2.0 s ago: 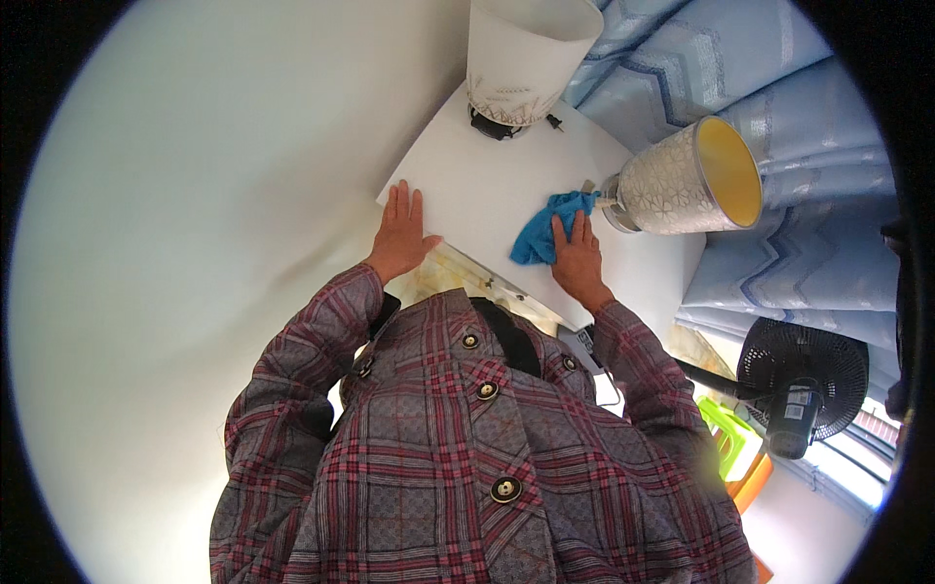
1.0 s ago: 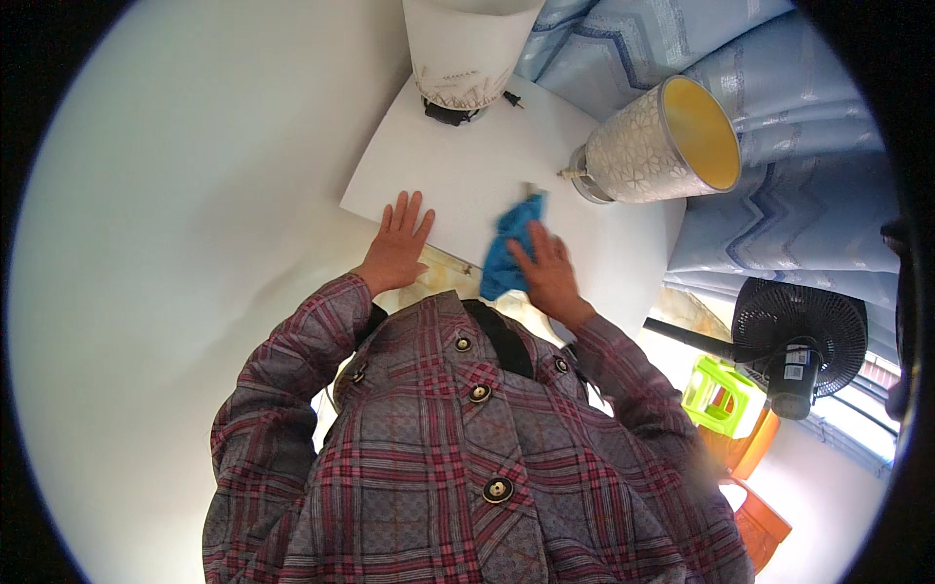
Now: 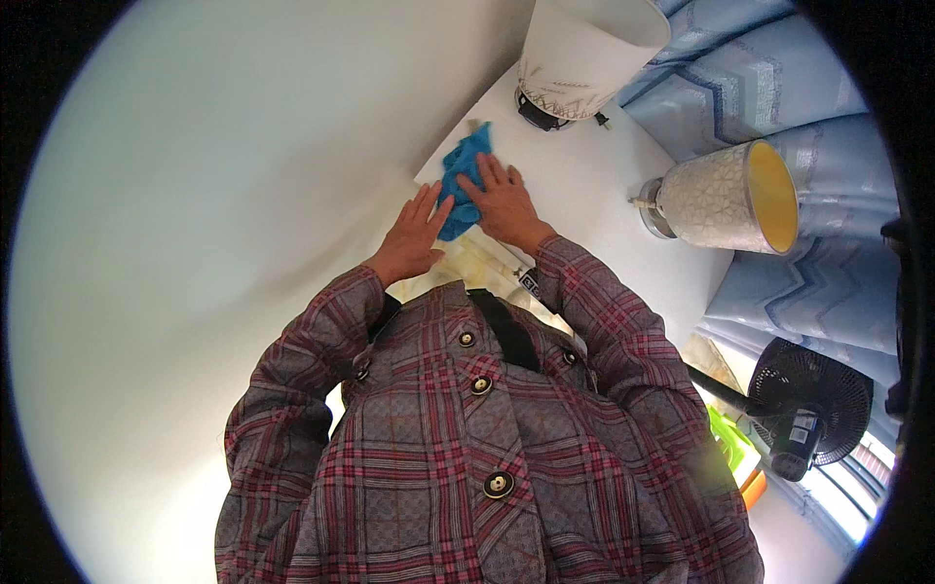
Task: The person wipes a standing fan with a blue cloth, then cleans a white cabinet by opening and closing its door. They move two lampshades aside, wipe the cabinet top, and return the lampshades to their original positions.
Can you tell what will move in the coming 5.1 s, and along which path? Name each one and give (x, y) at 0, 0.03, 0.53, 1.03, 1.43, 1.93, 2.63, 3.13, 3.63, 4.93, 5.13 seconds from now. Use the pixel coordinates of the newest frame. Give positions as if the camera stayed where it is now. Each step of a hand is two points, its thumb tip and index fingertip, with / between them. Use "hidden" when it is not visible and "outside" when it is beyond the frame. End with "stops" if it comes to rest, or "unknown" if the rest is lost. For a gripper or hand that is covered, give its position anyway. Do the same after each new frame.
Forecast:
blue cloth: (463, 178) (458, 182) (579, 246) (622, 299) (607, 275) (630, 322) (604, 235) (611, 219) (639, 244) (609, 177) (549, 174)
left hand: (440, 252)/(450, 198) (439, 252)/(450, 197) (449, 242)/(463, 191) (495, 249)/(510, 207) (527, 243)/(538, 199) unknown
right hand: (492, 212)/(469, 178) (486, 211)/(458, 179) (582, 277)/(579, 239) (618, 328)/(630, 295) (611, 305)/(618, 272) (626, 346)/(638, 317) (609, 260)/(606, 232) (624, 245)/(619, 216) (651, 272)/(650, 244) (594, 202)/(614, 173) (557, 209)/(556, 170)

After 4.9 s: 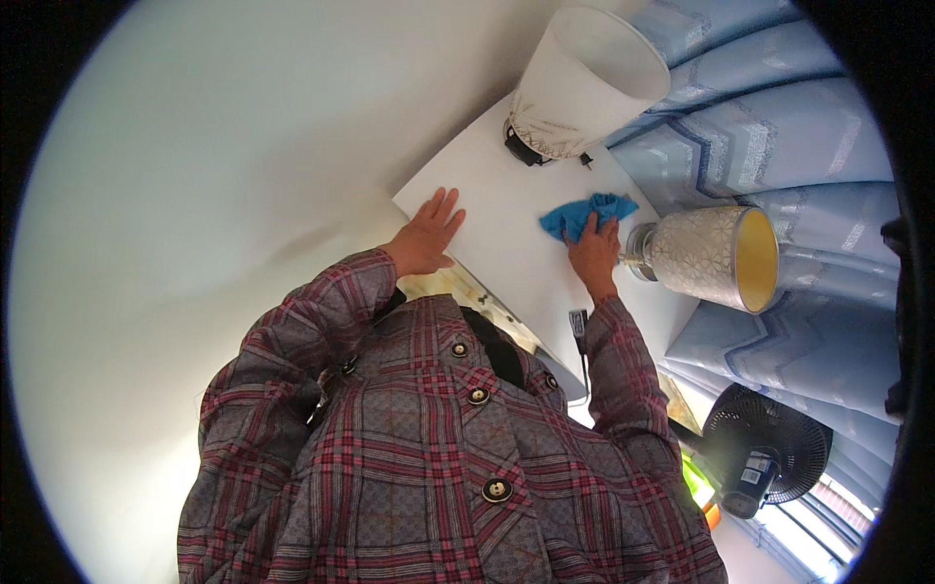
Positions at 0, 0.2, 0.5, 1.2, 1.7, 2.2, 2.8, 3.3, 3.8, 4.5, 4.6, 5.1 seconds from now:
blue cloth: (586, 215) (527, 206) (541, 236) (496, 206) (571, 289) (601, 305) (596, 340) (546, 312) (524, 255) (503, 255) (537, 252) (468, 218)
left hand: (449, 264)/(460, 211) (444, 266)/(460, 214) (420, 240)/(414, 186) (414, 255)/(420, 195) (455, 274)/(472, 217) (481, 290)/(504, 240) (504, 283)/(516, 238) (494, 288)/(514, 247) (462, 259)/(463, 203) (448, 257)/(451, 207) (437, 249)/(430, 198) (418, 255)/(429, 224)
right hand: (568, 238)/(591, 211) (530, 241)/(534, 204) (540, 269)/(543, 231) (497, 241)/(500, 203) (554, 318)/(581, 288) (582, 331)/(611, 308) (580, 360)/(607, 343) (545, 346)/(553, 317) (517, 290)/(531, 254) (520, 291)/(512, 254) (536, 286)/(545, 250) (485, 254)/(477, 214)

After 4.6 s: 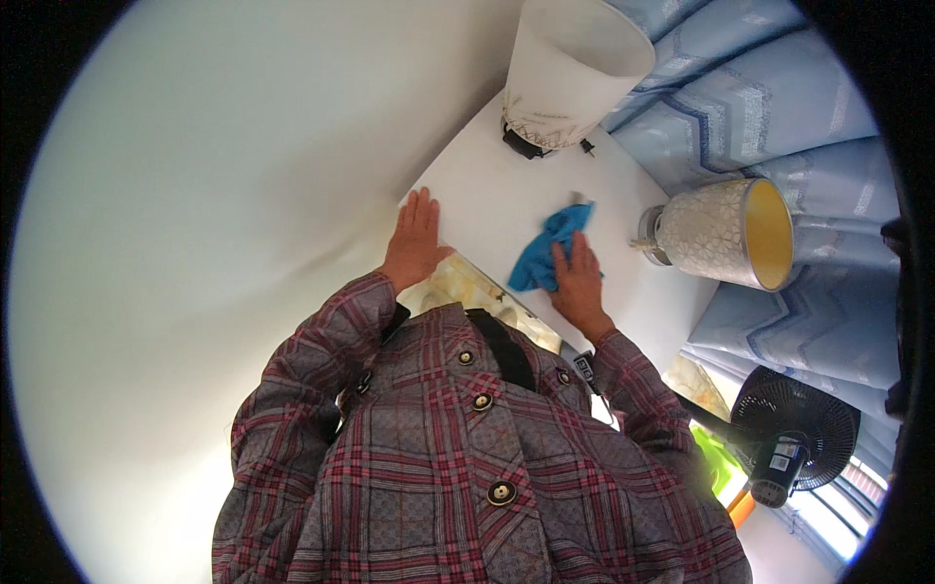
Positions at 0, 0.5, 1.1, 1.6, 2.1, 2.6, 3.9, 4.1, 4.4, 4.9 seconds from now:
blue cloth: (548, 245) (476, 217) (478, 226) (553, 291) (574, 312) (599, 333) (551, 311) (594, 332) (590, 340) (548, 284)
left hand: (448, 251)/(436, 201) (429, 258)/(437, 227) (431, 265)/(426, 209) (460, 264)/(459, 217) (500, 283)/(511, 236) (498, 281)/(505, 234) (494, 330)/(514, 285) (480, 340)/(490, 292) (481, 357)/(493, 312) (501, 338)/(513, 292)
right hand: (550, 280)/(556, 242) (497, 252)/(484, 213) (499, 261)/(489, 224) (562, 327)/(561, 297) (578, 348)/(586, 318) (598, 361)/(607, 335) (569, 345)/(562, 309) (584, 363)/(603, 324) (575, 375)/(600, 333) (545, 324)/(563, 275)

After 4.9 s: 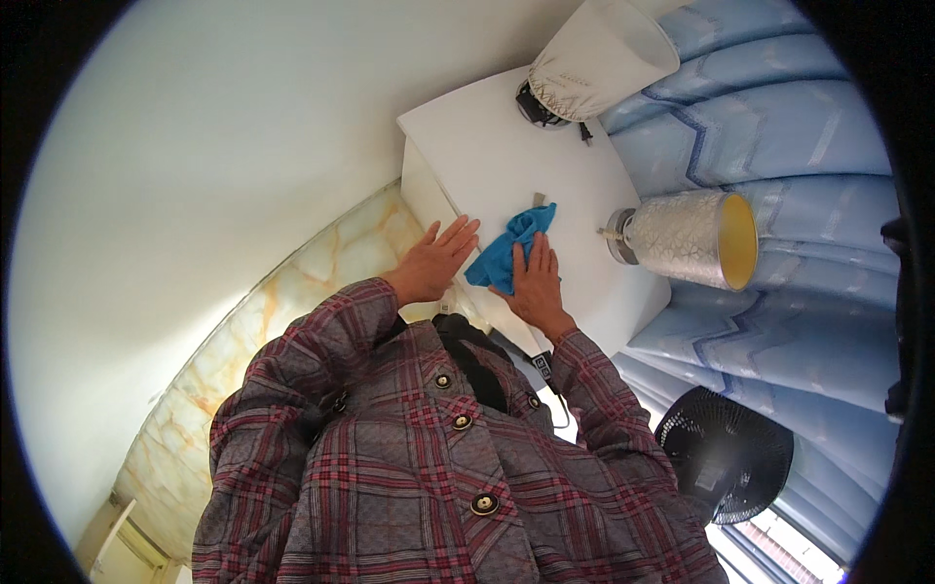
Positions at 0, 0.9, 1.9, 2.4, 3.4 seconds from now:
blue cloth: (508, 245) (548, 205) (474, 197) (492, 215) (351, 250)
left hand: (446, 283)/(474, 237) (456, 268)/(477, 237) (415, 278)/(416, 259) (397, 310)/(395, 293) (352, 410)/(348, 406)
right hand: (493, 284)/(525, 241) (535, 234)/(554, 199) (485, 227)/(476, 190) (513, 246)/(496, 212) (364, 256)/(371, 245)

